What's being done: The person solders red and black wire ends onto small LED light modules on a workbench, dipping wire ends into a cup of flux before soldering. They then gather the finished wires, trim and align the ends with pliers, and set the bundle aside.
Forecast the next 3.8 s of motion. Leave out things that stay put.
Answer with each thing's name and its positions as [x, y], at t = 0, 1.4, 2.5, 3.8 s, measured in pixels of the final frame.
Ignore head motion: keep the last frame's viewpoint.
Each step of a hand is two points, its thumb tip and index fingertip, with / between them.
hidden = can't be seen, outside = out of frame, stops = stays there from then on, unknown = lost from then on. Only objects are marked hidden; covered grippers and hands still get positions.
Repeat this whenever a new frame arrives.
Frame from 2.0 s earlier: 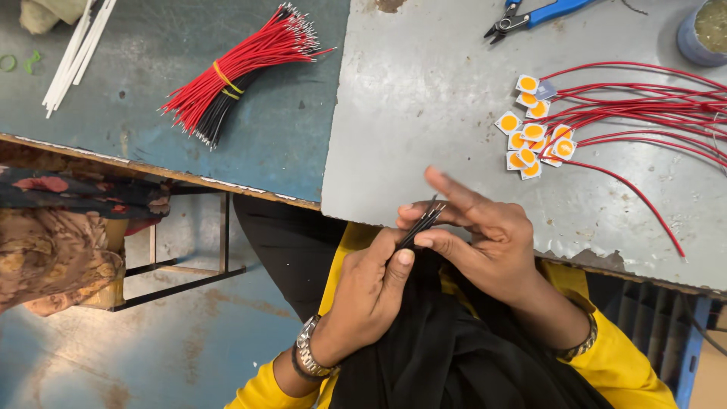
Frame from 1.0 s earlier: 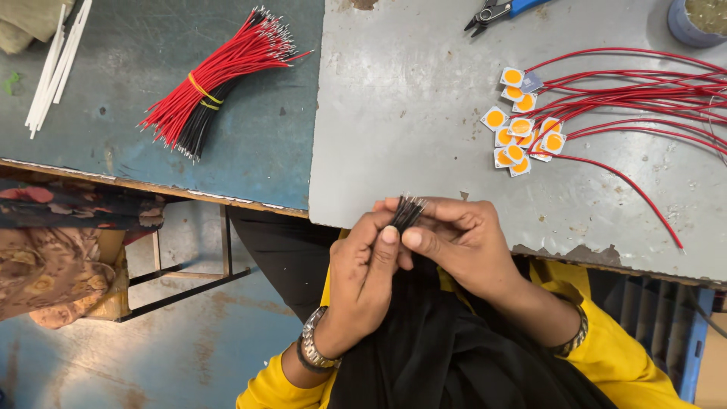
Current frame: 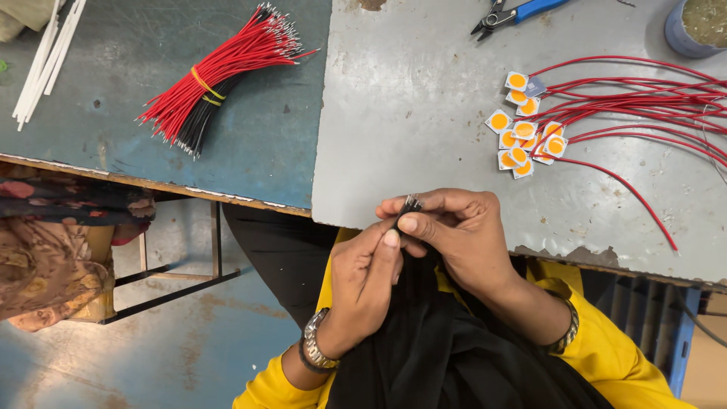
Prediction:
small bunch of black wires: [406, 211] [368, 210] [464, 174] [411, 185]
left hand: [393, 232]/[414, 238] [363, 217]/[384, 221] [446, 199]/[447, 187] [399, 208]/[422, 208]
right hand: [407, 218]/[401, 202] [501, 93]/[499, 58] [472, 187]/[459, 183] [413, 196]/[409, 153]

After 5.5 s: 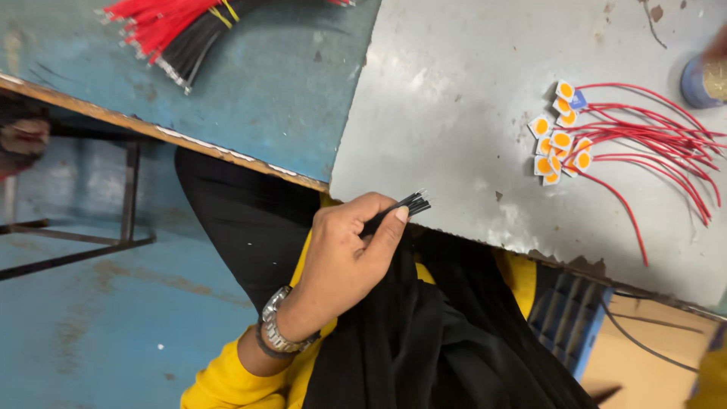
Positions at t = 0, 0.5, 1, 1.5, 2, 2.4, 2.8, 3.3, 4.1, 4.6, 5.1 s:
small bunch of black wires: [402, 209] [403, 237] [414, 250] [413, 248] [411, 246] [412, 247] [404, 249] [402, 248] [324, 241] [341, 238] [345, 234]
blue-handled cutting pliers: hidden [465, 270] [460, 277] [458, 277] [456, 276] [456, 274] [450, 274] [449, 273] [389, 253] [399, 250] [399, 247]
left hand: [405, 210]/[399, 221] [417, 238]/[410, 243] [419, 254]/[417, 257] [416, 254]/[410, 255] [412, 251]/[403, 255] [414, 252]/[404, 254] [407, 254]/[398, 255] [404, 253]/[395, 254] [331, 244]/[329, 242] [349, 240]/[345, 248] [352, 239]/[351, 245]
right hand: [663, 58]/[656, 37] [488, 285]/[444, 257] [471, 295]/[437, 264] [464, 297]/[436, 264] [457, 293]/[434, 269] [457, 293]/[433, 268] [451, 293]/[429, 267] [448, 292]/[429, 266] [390, 272]/[366, 249] [399, 269]/[375, 245] [397, 265]/[374, 242]

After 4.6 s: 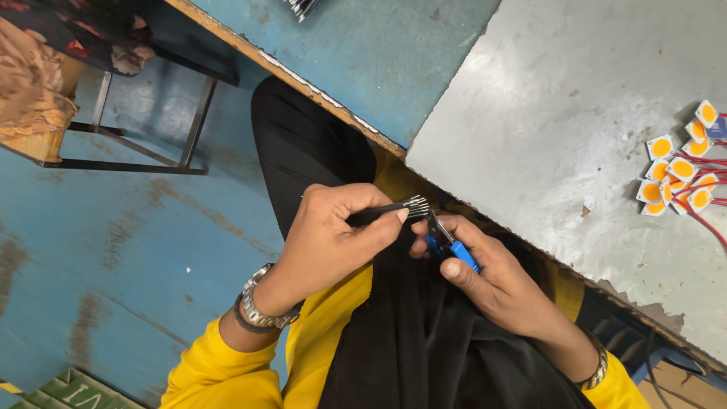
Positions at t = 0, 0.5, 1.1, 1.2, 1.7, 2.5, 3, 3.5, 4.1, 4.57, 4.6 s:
small bunch of black wires: [390, 211] [394, 209] [394, 208] [395, 207] [394, 205] [375, 212] [339, 209] [362, 218] [370, 220] stops
blue-handled cutting pliers: [445, 242] [446, 239] [444, 239] [444, 237] [444, 235] [426, 236] [410, 229] [423, 240] [428, 236] stops
left hand: [398, 215]/[390, 224] [400, 216]/[397, 222] [404, 215]/[399, 223] [404, 215]/[399, 223] [403, 213]/[397, 218] [382, 216]/[380, 222] [345, 211]/[343, 214] [365, 225]/[362, 227] [371, 221]/[362, 226] stops
right hand: [441, 261]/[419, 231] [440, 256]/[419, 227] [435, 258]/[418, 226] [435, 257]/[418, 226] [434, 253]/[418, 225] [417, 248]/[403, 229] [405, 244]/[387, 222] [415, 259]/[399, 231] [413, 260]/[406, 227] stops

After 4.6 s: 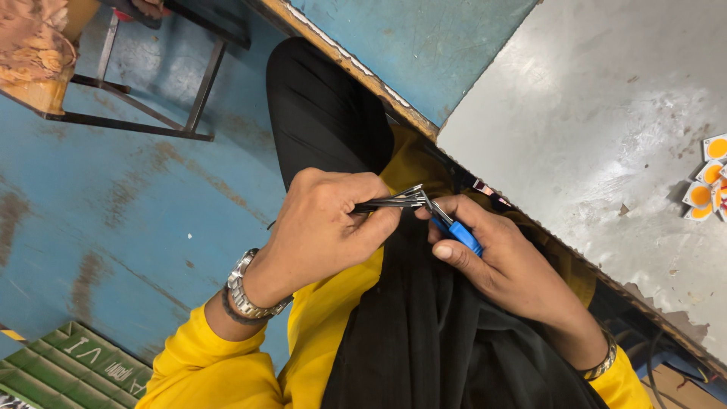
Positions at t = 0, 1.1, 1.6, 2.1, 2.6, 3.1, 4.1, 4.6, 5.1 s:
small bunch of black wires: [389, 202] [381, 200] [381, 197] [385, 195] [389, 197] [389, 195] [383, 200] [368, 202] [366, 197]
blue-handled cutting pliers: [449, 225] [446, 222] [448, 227] [446, 225] [446, 225] [446, 223] [435, 222] [419, 218] [446, 214]
left hand: [391, 207]/[381, 210] [386, 205]/[386, 200] [386, 201]/[391, 192] [397, 202]/[396, 204] [401, 202]/[397, 208] [402, 202]/[398, 209] [394, 207]/[389, 212] [379, 207]/[377, 212] [378, 199]/[376, 201]
right hand: [430, 247]/[423, 216] [425, 245]/[423, 218] [434, 254]/[422, 216] [428, 260]/[421, 215] [427, 259]/[421, 217] [424, 257]/[421, 213] [417, 243]/[414, 220] [405, 237]/[397, 215] [432, 231]/[419, 205]

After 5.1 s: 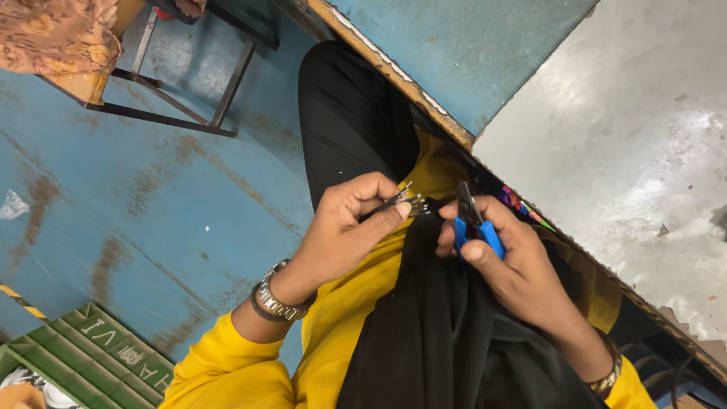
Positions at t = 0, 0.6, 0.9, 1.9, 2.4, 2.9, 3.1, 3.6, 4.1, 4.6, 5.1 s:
small bunch of black wires: [393, 204] [412, 219] [414, 223] [403, 220] [406, 219] [412, 197] [422, 198] [439, 207] [436, 212] stops
blue-handled cutting pliers: [474, 227] [467, 241] [467, 242] [454, 236] [455, 236] [471, 223] [483, 235] [495, 240] [489, 240] [484, 244] [481, 242]
left hand: [406, 207]/[403, 209] [421, 222]/[432, 218] [417, 229]/[434, 215] [407, 222]/[422, 207] [410, 224]/[422, 210] [417, 197]/[407, 193] [427, 199]/[423, 196] [448, 210]/[443, 207] [445, 217]/[439, 213] [443, 218]/[433, 220] [443, 216]/[431, 220]
right hand: [460, 244]/[446, 216] [452, 272]/[444, 237] [448, 279]/[442, 239] [430, 269]/[435, 230] [430, 263]/[436, 232] [448, 246]/[447, 219] [459, 259]/[457, 225] [471, 266]/[469, 226] [465, 272]/[466, 233] [459, 282]/[457, 238] [456, 278]/[459, 241]

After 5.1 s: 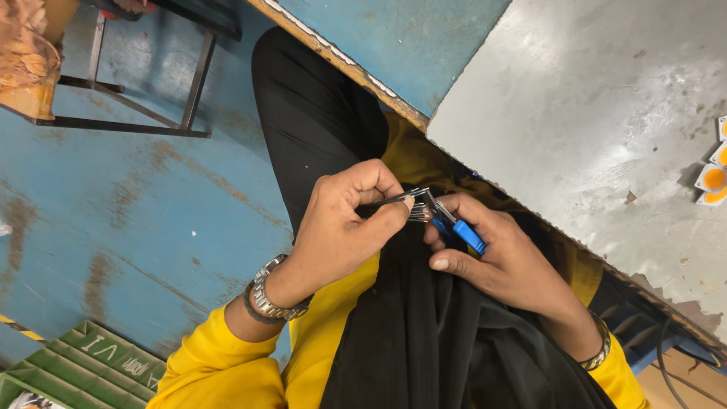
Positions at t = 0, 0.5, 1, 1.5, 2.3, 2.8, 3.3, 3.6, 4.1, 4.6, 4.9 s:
left hand: [405, 202]/[394, 207] [405, 201]/[394, 206] [397, 203]/[387, 208] [395, 205]/[385, 210] [403, 195]/[394, 188] [404, 194]/[395, 192] stops

